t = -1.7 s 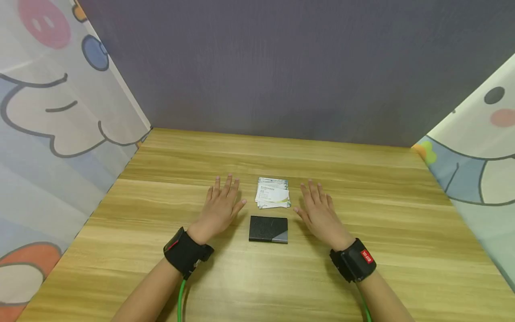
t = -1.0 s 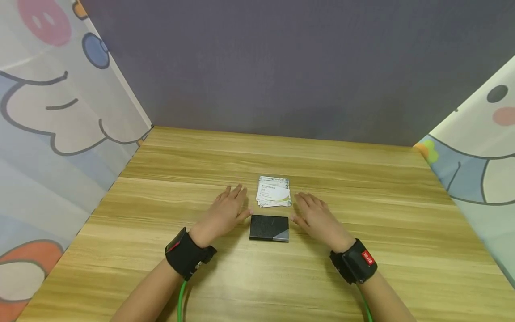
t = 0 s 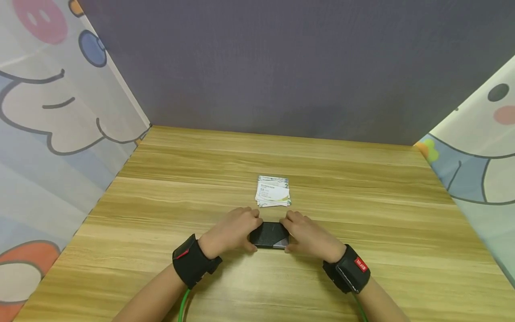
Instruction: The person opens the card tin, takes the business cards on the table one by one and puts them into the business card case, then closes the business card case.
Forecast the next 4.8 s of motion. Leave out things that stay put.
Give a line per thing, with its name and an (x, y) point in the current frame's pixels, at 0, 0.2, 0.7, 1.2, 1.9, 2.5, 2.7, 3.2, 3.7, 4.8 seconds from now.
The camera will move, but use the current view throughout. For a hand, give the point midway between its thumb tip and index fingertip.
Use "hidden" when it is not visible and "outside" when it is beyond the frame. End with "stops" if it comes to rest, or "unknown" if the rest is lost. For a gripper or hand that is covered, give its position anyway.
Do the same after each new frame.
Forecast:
white business card with gold swoosh: (272, 191) (272, 191) (272, 191) (272, 191) (272, 191) (272, 191) (272, 191) (271, 192) (272, 193) (274, 202)
left hand: (255, 245) (254, 246) (256, 248) (254, 232) stops
right hand: (283, 243) (283, 244) (285, 247) (281, 237) (280, 232) (283, 214) (285, 201) (285, 197) (286, 197) (288, 200)

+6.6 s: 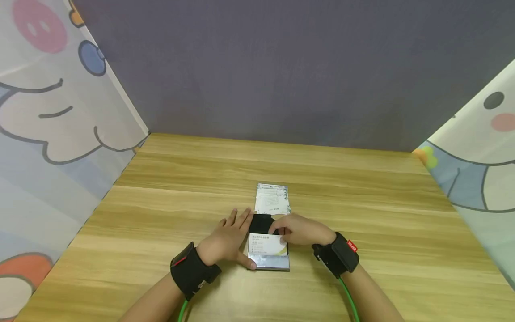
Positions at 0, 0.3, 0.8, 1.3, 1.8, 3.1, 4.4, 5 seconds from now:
white business card with leaf pattern: (272, 203) (272, 203) (272, 203) (272, 203) (272, 203) (272, 203) (275, 204) (270, 228)

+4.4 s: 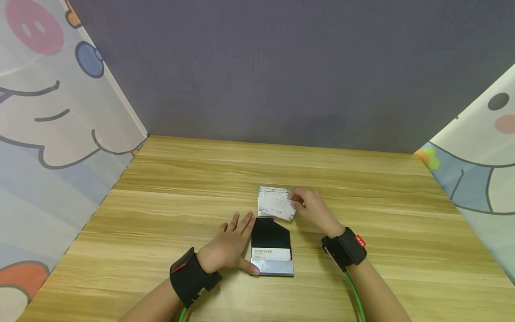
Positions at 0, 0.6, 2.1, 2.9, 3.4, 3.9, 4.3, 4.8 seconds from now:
white business card with leaf pattern: (278, 207) (274, 232) (272, 255) stops
right hand: (291, 205) (285, 227) (275, 253) (275, 233) (287, 210) stops

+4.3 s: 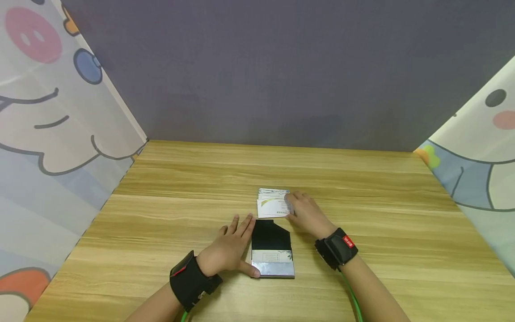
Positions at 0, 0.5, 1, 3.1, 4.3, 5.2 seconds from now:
white business card with gold swoosh: (274, 208) (276, 209) (276, 209) (272, 250) (272, 256) (272, 257)
right hand: (286, 209) (286, 210) (289, 206) (277, 250) (275, 254) (285, 208)

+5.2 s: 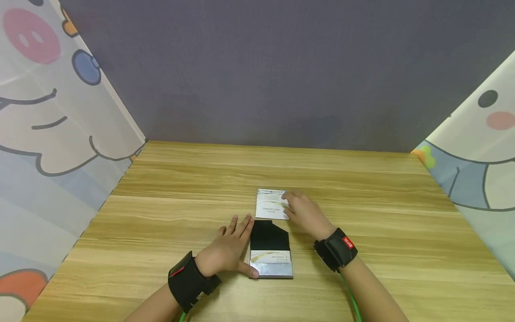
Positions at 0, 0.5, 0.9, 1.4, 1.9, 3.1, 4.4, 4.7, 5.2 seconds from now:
white business card with gold swoosh: (273, 209) (272, 210) (272, 210) (273, 209) (273, 208) (270, 240) (270, 255) stops
right hand: (283, 208) (282, 210) (282, 213) (283, 208) (285, 205) (282, 236) (273, 257) (273, 258) (270, 240)

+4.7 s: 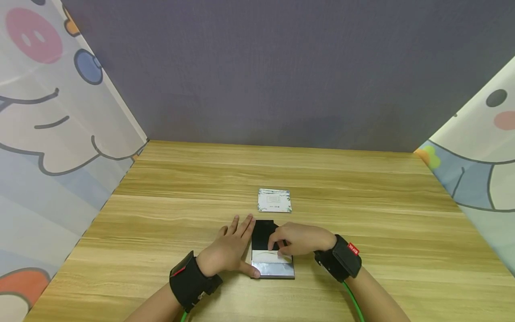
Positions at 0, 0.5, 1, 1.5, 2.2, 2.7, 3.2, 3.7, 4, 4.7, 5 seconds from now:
white business card with leaf pattern: (274, 202) (274, 202) (274, 202) (274, 202) (275, 202) (275, 202) (275, 204) (275, 210) (273, 223) (272, 241) (272, 243)
right hand: (275, 258) (272, 240) (283, 211) (286, 201) (284, 206) (285, 206) (286, 203) (287, 207) (284, 219) (283, 236) (282, 238)

